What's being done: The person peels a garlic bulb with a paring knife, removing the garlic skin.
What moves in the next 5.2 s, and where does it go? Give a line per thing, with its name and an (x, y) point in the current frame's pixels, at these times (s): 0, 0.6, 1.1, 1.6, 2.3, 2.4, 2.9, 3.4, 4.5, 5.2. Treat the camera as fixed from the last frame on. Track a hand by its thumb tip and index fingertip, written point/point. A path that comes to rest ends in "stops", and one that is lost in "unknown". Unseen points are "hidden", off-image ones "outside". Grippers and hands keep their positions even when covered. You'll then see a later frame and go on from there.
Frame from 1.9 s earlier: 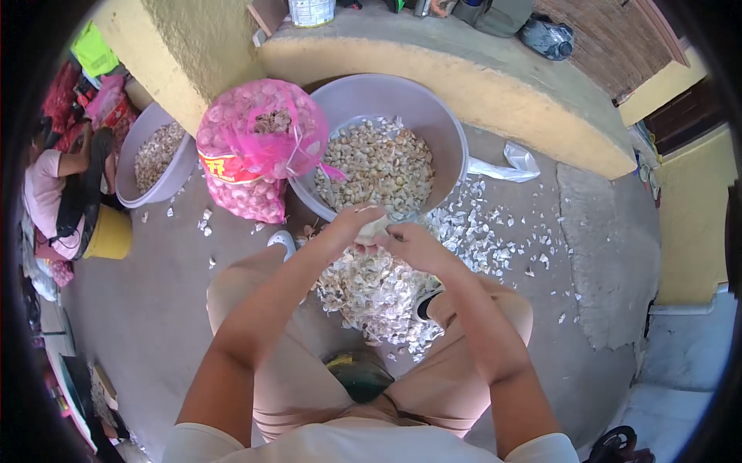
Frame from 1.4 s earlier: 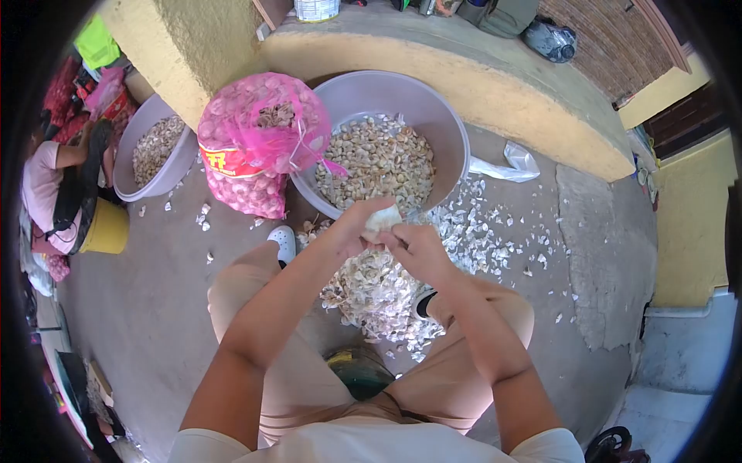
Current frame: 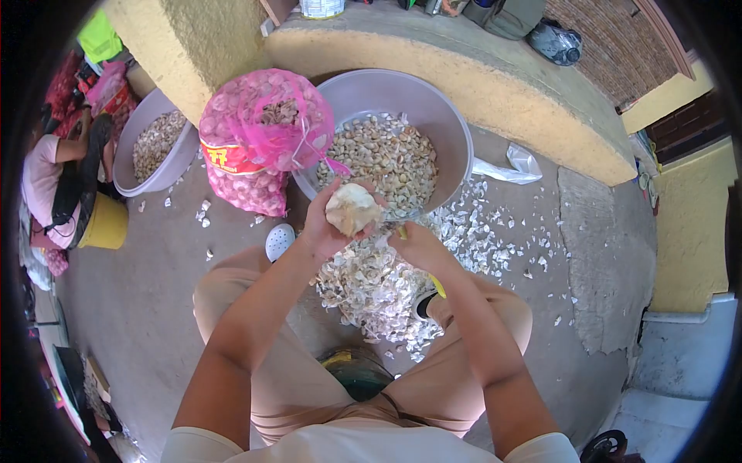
yellow-green knife: (419, 259) (389, 241) (385, 244) (386, 246) (374, 254) (375, 254) (379, 255) (378, 245) (383, 246) (388, 237)
left hand: (335, 178)/(369, 185) (325, 178)/(349, 179) (330, 178)/(353, 180) (334, 182)/(355, 183) (340, 185)/(353, 181) (341, 182)/(355, 180) (342, 184)/(351, 183) (345, 183)/(351, 184) (351, 179)/(364, 185) (356, 179)/(367, 185)
right hand: (391, 236)/(399, 236) (367, 227)/(368, 223) (354, 214)/(362, 224) (356, 209)/(358, 210) (356, 206)/(354, 220) (357, 203)/(358, 213) (365, 195)/(356, 224) (369, 194)/(366, 228) (379, 190)/(373, 222) (376, 191)/(375, 220)

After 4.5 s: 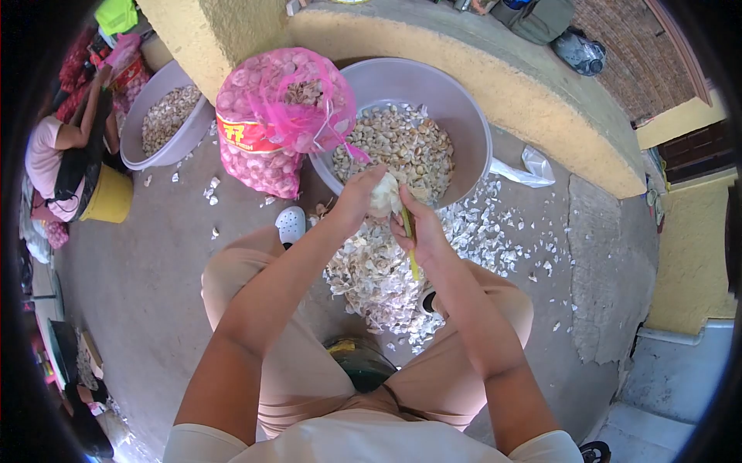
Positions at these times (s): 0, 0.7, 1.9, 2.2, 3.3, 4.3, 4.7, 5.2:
white garlic bulb: (384, 196) (385, 194) (377, 182) (369, 183) (381, 187) (384, 192) (379, 197) (381, 198)
yellow-green knife: (409, 237) (414, 229) (420, 220) (413, 235) (406, 234) (409, 243) stops
left hand: (380, 167)/(392, 174) (386, 167)/(394, 174) (364, 157)/(384, 167) (356, 159)/(373, 168) (373, 166)/(383, 167) (388, 177)/(384, 172) (387, 180)/(401, 179) (388, 183)/(393, 185)
right hand: (409, 180)/(401, 212) (406, 181)/(402, 211) (428, 176)/(417, 194) (398, 207)/(398, 215) (396, 188)/(396, 214) (402, 188)/(406, 226) (401, 189)/(410, 228) (407, 194)/(407, 226)

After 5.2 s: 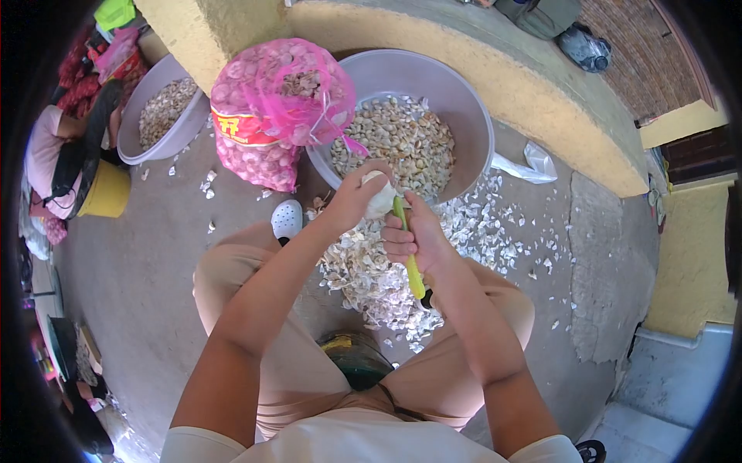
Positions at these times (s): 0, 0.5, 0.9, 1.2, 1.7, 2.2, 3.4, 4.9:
white garlic bulb: (378, 194) (378, 195) (378, 192) (356, 196) (367, 189) (381, 191) (410, 177) (415, 189)
yellow-green knife: (408, 244) (407, 245) (408, 243) (486, 225) (419, 215) (422, 194) (431, 207) (449, 210)
left hand: (385, 179)/(390, 181) (384, 178)/(390, 178) (382, 177)/(388, 174) (355, 173)/(368, 180) (358, 161)/(380, 167) (386, 175)/(391, 164) (399, 192)/(407, 167) (399, 186)/(391, 171)
right hand: (404, 191)/(405, 224) (406, 187)/(408, 226) (410, 185)/(412, 224) (510, 166)/(502, 206) (410, 198)/(398, 193) (404, 186)/(409, 176) (419, 173)/(418, 178) (426, 188)/(430, 193)

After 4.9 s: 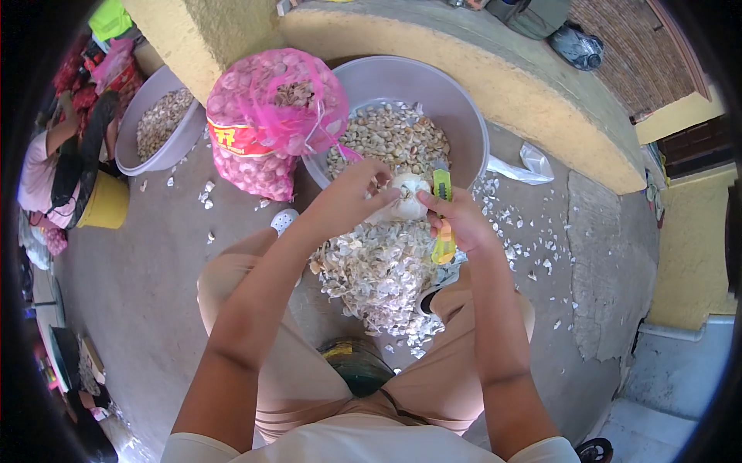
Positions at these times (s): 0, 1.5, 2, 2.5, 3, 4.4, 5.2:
white garlic bulb: (408, 196) (404, 199) (400, 196) (404, 199) (400, 209) (398, 202) (410, 197)
yellow-green knife: (443, 215) (437, 216) (438, 213) (437, 214) (436, 220) (424, 217) (435, 216)
left hand: (392, 194)/(384, 179) (384, 198)/(377, 190) (367, 187)/(364, 182) (387, 194)/(384, 178) (382, 203)/(381, 193) (374, 193)/(368, 185) (397, 197)/(388, 187)
right hand: (419, 195)/(424, 199) (409, 203)/(419, 209) (412, 199)/(410, 190) (409, 200)/(414, 206) (408, 206)/(408, 208) (398, 206)/(401, 198) (410, 203)/(417, 195)

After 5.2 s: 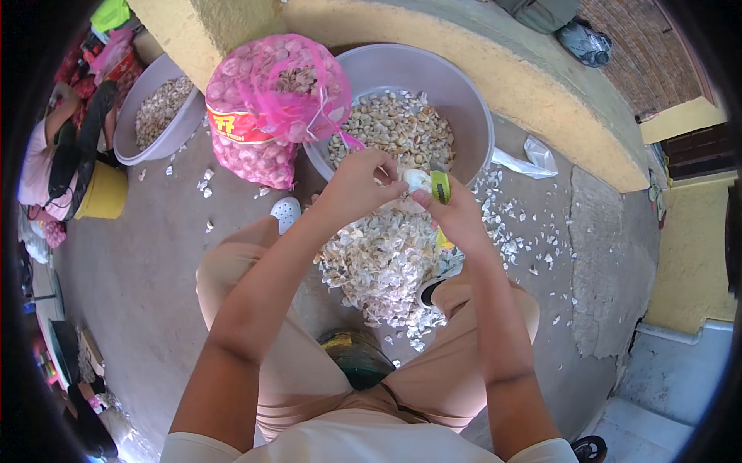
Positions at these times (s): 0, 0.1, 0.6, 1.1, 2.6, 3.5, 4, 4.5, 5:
white garlic bulb: (416, 188) (416, 186) (412, 187) (411, 202) (418, 188) (413, 186) (406, 177) (411, 176) (417, 172)
yellow-green knife: (442, 207) (442, 206) (441, 208) (446, 212) (461, 201) (458, 199) (455, 197) stops
left hand: (403, 187)/(394, 177) (400, 184)/(391, 177) (381, 180)/(375, 175) (405, 185)/(407, 189) (420, 189)/(426, 184) (419, 185)/(423, 180) (407, 172)/(413, 172) (415, 179)/(415, 169) (416, 178)/(413, 168)
right hand: (416, 194)/(423, 186) (417, 194)/(423, 185) (418, 187)/(418, 185) (424, 188)/(423, 200) (439, 176)/(439, 175) (436, 177)/(430, 162) (431, 185)/(436, 169) (436, 186)/(443, 178) (432, 180)/(441, 156)

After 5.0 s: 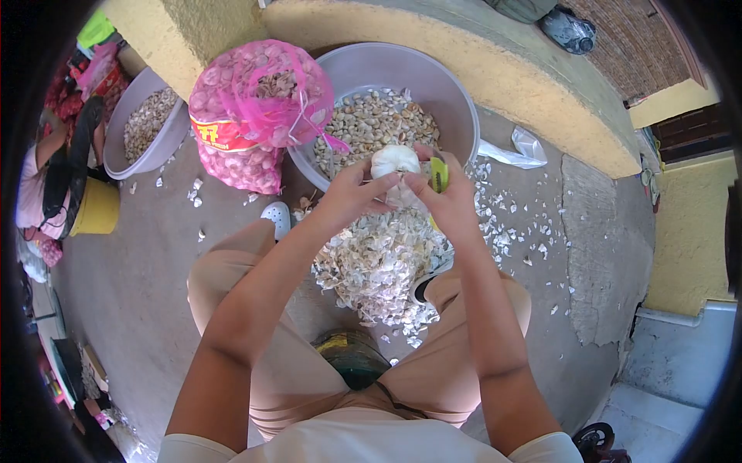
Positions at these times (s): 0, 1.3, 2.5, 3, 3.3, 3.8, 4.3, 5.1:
white garlic bulb: (395, 169) (407, 191) (405, 205) (406, 233) (408, 226) (420, 207) (446, 166) (410, 190)
yellow-green knife: (438, 188) (433, 203) (435, 206) (429, 221) (427, 221) (437, 211) (454, 200) (434, 201)
left hand: (394, 175)/(392, 166) (382, 190)/(391, 173) (374, 190)/(385, 177) (385, 222)/(392, 212) (382, 212)/(389, 205) (381, 217)/(400, 188) (375, 219)/(377, 211) (392, 196)/(385, 184)
right hand: (411, 176)/(418, 151) (400, 197)/(399, 168) (415, 193)/(397, 179) (406, 208)/(392, 201) (409, 196)/(393, 198) (425, 180)/(409, 184) (457, 158)/(436, 157) (408, 179)/(408, 169)

